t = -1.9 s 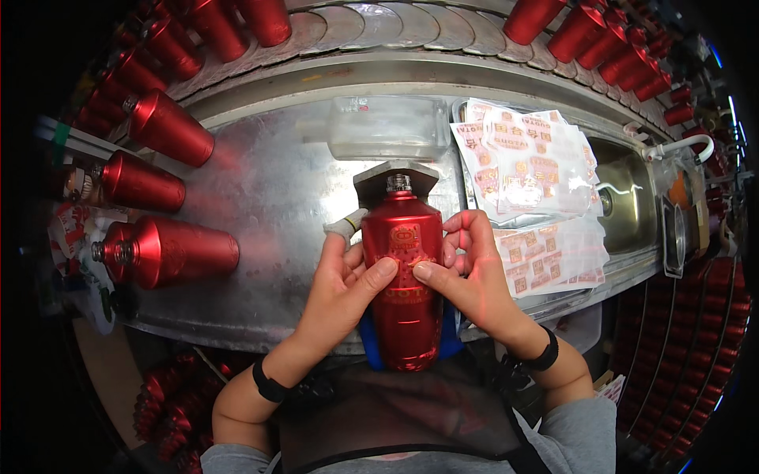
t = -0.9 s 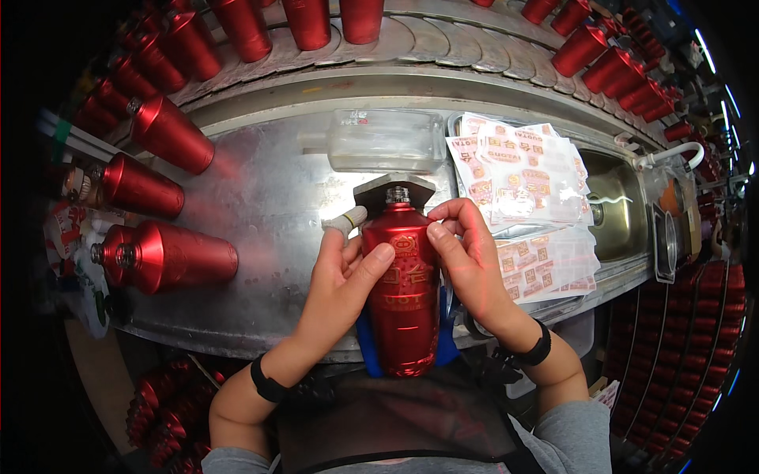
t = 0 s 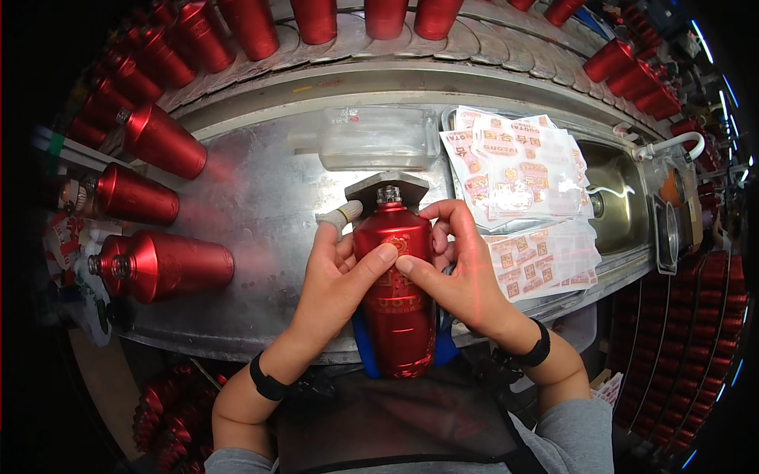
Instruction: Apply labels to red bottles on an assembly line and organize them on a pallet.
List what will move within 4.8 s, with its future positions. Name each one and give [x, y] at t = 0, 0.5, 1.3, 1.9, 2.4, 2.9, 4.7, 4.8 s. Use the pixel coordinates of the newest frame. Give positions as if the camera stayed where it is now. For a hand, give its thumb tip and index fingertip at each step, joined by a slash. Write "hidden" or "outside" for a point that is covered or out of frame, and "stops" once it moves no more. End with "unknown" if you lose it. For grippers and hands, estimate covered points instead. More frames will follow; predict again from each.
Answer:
red bottle with gold lettering: [396, 287] [395, 288] [397, 287] [399, 290] [420, 279] [413, 280] [404, 298] [404, 295]
left hand: [388, 246]/[361, 207] [387, 242]/[363, 205] [394, 282]/[359, 222] [399, 291]/[363, 228] [375, 320]/[346, 268] [108, 294]/[95, 315] [378, 279]/[330, 230] [385, 271]/[334, 221]
right hand: [398, 263]/[424, 221] [403, 246]/[423, 216] [419, 270]/[431, 217] [411, 278]/[430, 214] [436, 261]/[453, 203] [435, 262]/[447, 204] [450, 257]/[445, 214] [449, 255]/[450, 211]

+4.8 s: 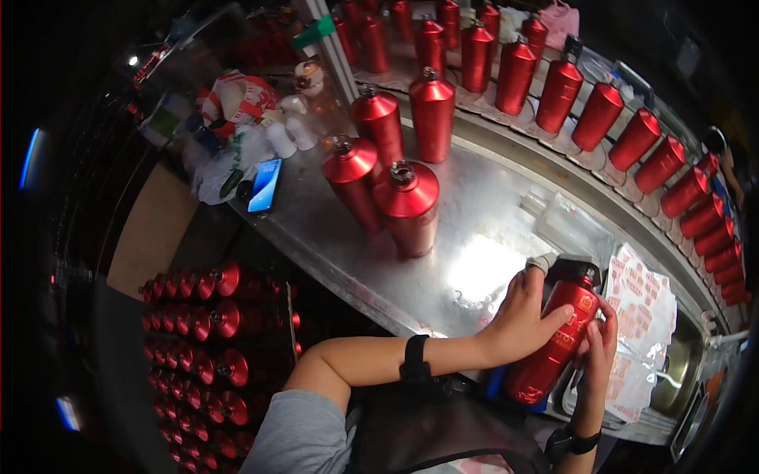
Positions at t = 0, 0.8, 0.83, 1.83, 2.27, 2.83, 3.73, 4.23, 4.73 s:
left hand: [567, 309]/[552, 263] [560, 315]/[549, 270] [561, 314]/[549, 269] [553, 332]/[544, 283] [561, 336]/[549, 282] [566, 323]/[551, 276] [548, 326]/[545, 288] stops
right hand: [591, 325]/[600, 300] [568, 327]/[589, 298] [568, 327]/[588, 298] [557, 342]/[580, 310] [573, 321]/[580, 306] [577, 324]/[582, 308] [563, 342]/[578, 316] [569, 343]/[578, 317] [577, 336]/[577, 321]

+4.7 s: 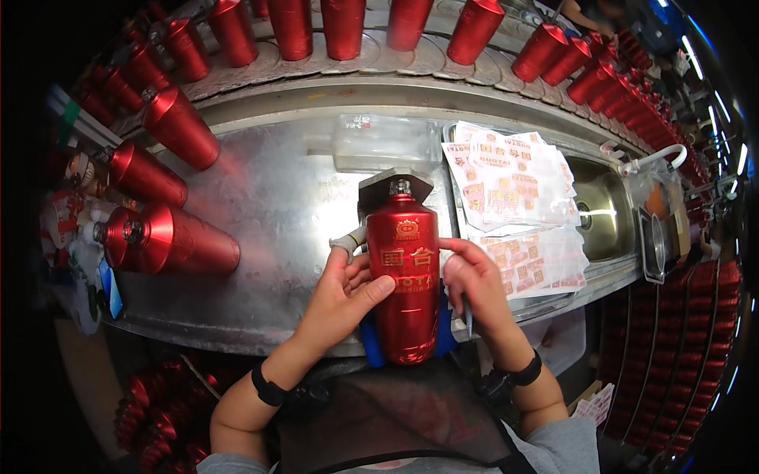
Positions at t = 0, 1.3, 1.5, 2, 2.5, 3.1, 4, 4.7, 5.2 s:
blue squeegee: [467, 318] [443, 231] [415, 310] [445, 269] [471, 264] [404, 263] [457, 284] [457, 297] [455, 297]
left hand: [393, 280]/[370, 230] [405, 286]/[379, 236] [386, 265]/[379, 233] [399, 248]/[385, 218] [397, 297]/[399, 252] [361, 286]/[360, 257] [381, 298]/[376, 250] [410, 324]/[405, 291] [370, 311]/[360, 273]
right hand: [444, 263]/[438, 243] [433, 236]/[430, 217] [431, 338]/[414, 326] [441, 256]/[453, 243] [466, 249]/[480, 239] [414, 295]/[396, 274] [454, 271]/[462, 259] [459, 282]/[469, 272] [455, 279]/[464, 273]

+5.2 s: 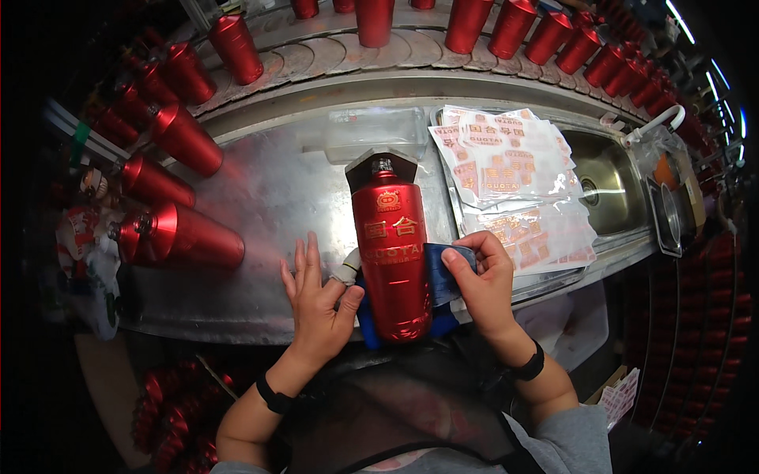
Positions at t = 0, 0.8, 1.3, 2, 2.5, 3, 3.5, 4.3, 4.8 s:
blue squeegee: [448, 271] [454, 268] [443, 235] [447, 263] [542, 254] [585, 249] [551, 262] hidden hidden
small square gold label: hidden hidden hidden hidden hidden [572, 219] [517, 242] [401, 294] [398, 295]
left hand: [362, 290]/[353, 255] [424, 276]/[419, 242] [372, 273]/[368, 238] [350, 240]/[348, 202] unknown
right hand: [446, 253]/[456, 246] [451, 247]/[460, 239] [440, 221]/[452, 211] [438, 273]/[443, 261] [535, 227]/[549, 230] [581, 219]/[588, 221] [540, 234]/[544, 233] [422, 299]/[441, 283] [405, 317]/[439, 286]

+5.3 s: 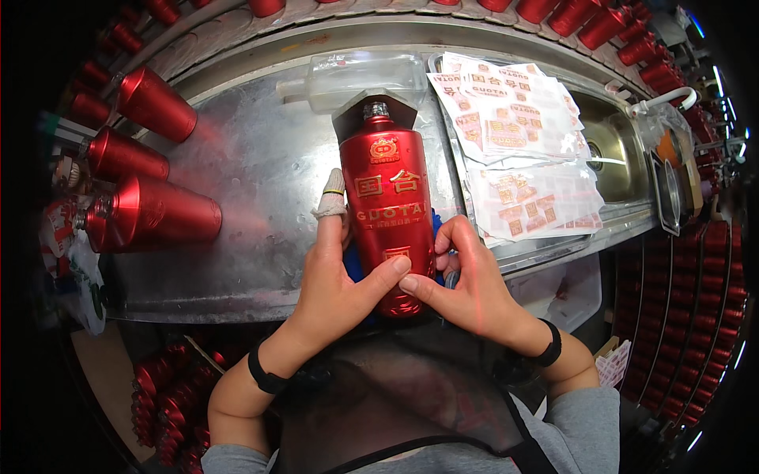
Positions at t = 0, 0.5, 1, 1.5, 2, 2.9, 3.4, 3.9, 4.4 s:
left hand: [405, 260]/[351, 175] [399, 275]/[349, 186] [404, 290]/[350, 189] [400, 279]/[349, 187] [398, 266]/[347, 182] [390, 258]/[349, 181] unknown
right hand: [403, 285]/[442, 249] [410, 276]/[443, 248] [404, 276]/[444, 246] [402, 264]/[444, 246] [403, 268]/[444, 246] [420, 251]/[445, 246] [413, 271]/[442, 248] [429, 267]/[441, 249] [418, 280]/[442, 249]

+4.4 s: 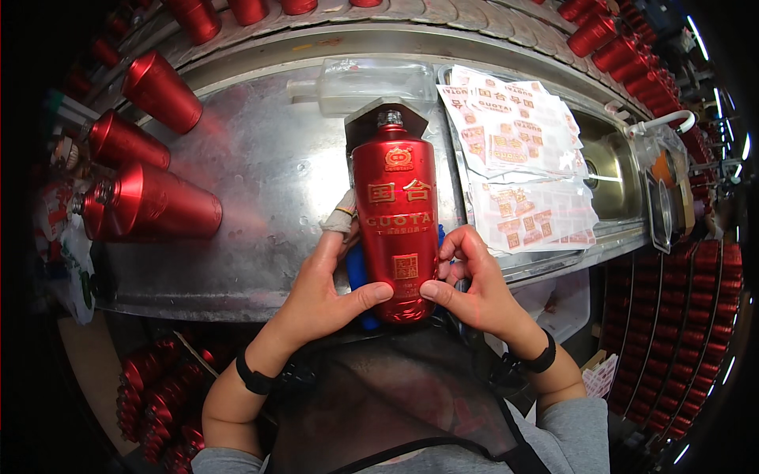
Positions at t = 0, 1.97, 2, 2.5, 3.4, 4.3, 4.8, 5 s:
blue squeegee: hidden hidden hidden [443, 241] [379, 314] [460, 279] [460, 282] [453, 286]
right hand: [421, 287]/[444, 257] [444, 257]/[456, 243] [456, 245]/[462, 236] [437, 242]/[440, 221] [393, 341]/[376, 332] [452, 275]/[468, 261] [450, 276]/[465, 259] [444, 279]/[459, 263]

